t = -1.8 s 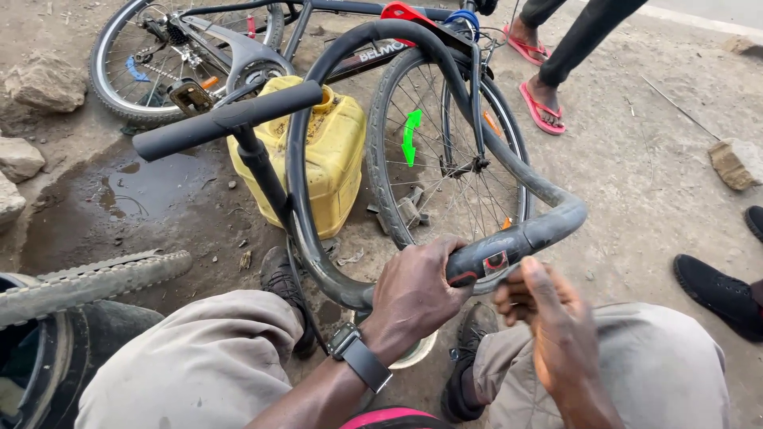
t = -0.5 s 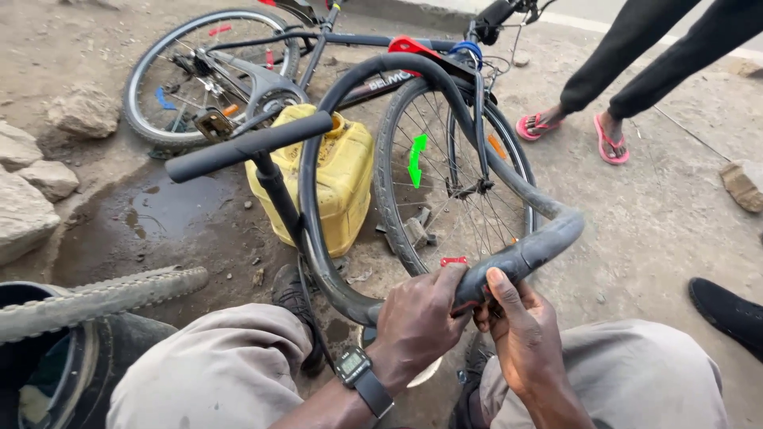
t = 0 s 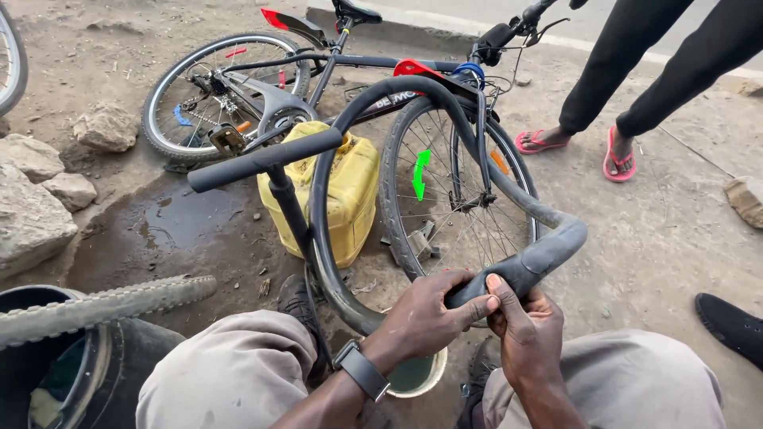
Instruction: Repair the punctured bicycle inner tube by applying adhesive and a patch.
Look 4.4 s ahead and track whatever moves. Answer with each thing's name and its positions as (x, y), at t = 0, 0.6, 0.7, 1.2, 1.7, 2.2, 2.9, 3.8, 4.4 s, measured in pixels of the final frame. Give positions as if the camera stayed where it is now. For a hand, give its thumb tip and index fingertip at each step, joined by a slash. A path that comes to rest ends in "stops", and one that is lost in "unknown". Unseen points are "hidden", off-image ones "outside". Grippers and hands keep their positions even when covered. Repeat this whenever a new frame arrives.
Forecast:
black bicycle inner tube: (520, 268) (509, 259) (507, 260) (507, 255) (501, 255) (502, 263) (504, 256) (509, 259) (513, 256)
left hand: (496, 301)/(477, 306) (485, 311)/(479, 276) (485, 314)/(481, 275) (484, 295)/(484, 262) (474, 285)/(459, 271) (469, 286)/(467, 277) (474, 280)/(469, 274) (478, 284)/(470, 282) (480, 282)/(480, 279)
right hand: (493, 281)/(497, 280) (486, 286)/(485, 283) (482, 288)/(489, 291) (499, 274)/(488, 270) (479, 272)/(481, 277) (477, 278)/(481, 281) (479, 274)/(484, 280) (489, 275)/(490, 278) (488, 269)/(483, 275)

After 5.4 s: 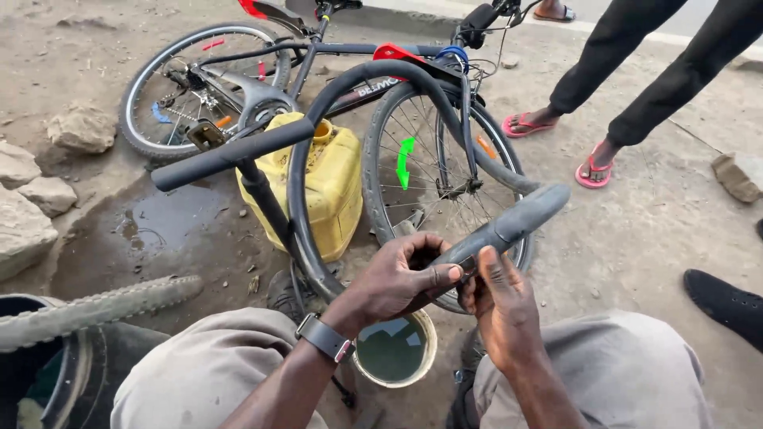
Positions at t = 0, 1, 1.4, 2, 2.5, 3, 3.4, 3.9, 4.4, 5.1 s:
black bicycle inner tube: (496, 235) (493, 245) (486, 243) (489, 239) (486, 245) (483, 245) (491, 249) (489, 247) (495, 247) (481, 244)
left hand: (459, 273)/(451, 260) (464, 296)/(451, 269) (455, 292)/(442, 263) (453, 288)/(438, 266) (454, 289)/(444, 289) (450, 286)/(448, 252) (424, 309)/(414, 281) (422, 298)/(403, 282) (459, 327)/(441, 321) (449, 308)/(438, 298)
right hand: (487, 253)/(476, 269) (457, 265)/(462, 260) (451, 268)/(456, 257) (467, 257)/(463, 271) (461, 262)/(452, 257) (462, 261)/(458, 264) (490, 246)/(497, 260) (489, 243)/(489, 249) (489, 246)/(492, 240) (487, 237)/(484, 251)

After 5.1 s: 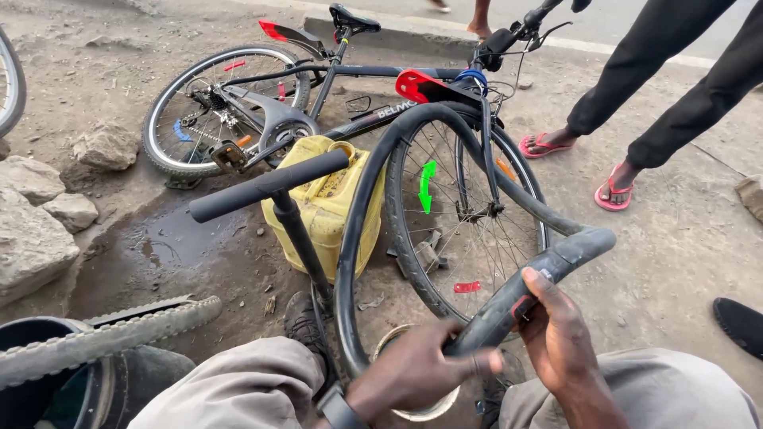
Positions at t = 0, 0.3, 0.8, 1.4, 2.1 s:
black bicycle inner tube: (528, 284) (557, 282) (557, 287) (506, 255) (425, 245)
left hand: (507, 360)/(483, 340) (399, 258)/(381, 249) (377, 264)/(341, 250) (456, 338)/(438, 355) (436, 345)/(412, 354)
right hand: (530, 274)/(526, 288) (554, 272)/(556, 281) (539, 303)/(541, 300) (474, 287)/(491, 306) (414, 259)/(433, 237)

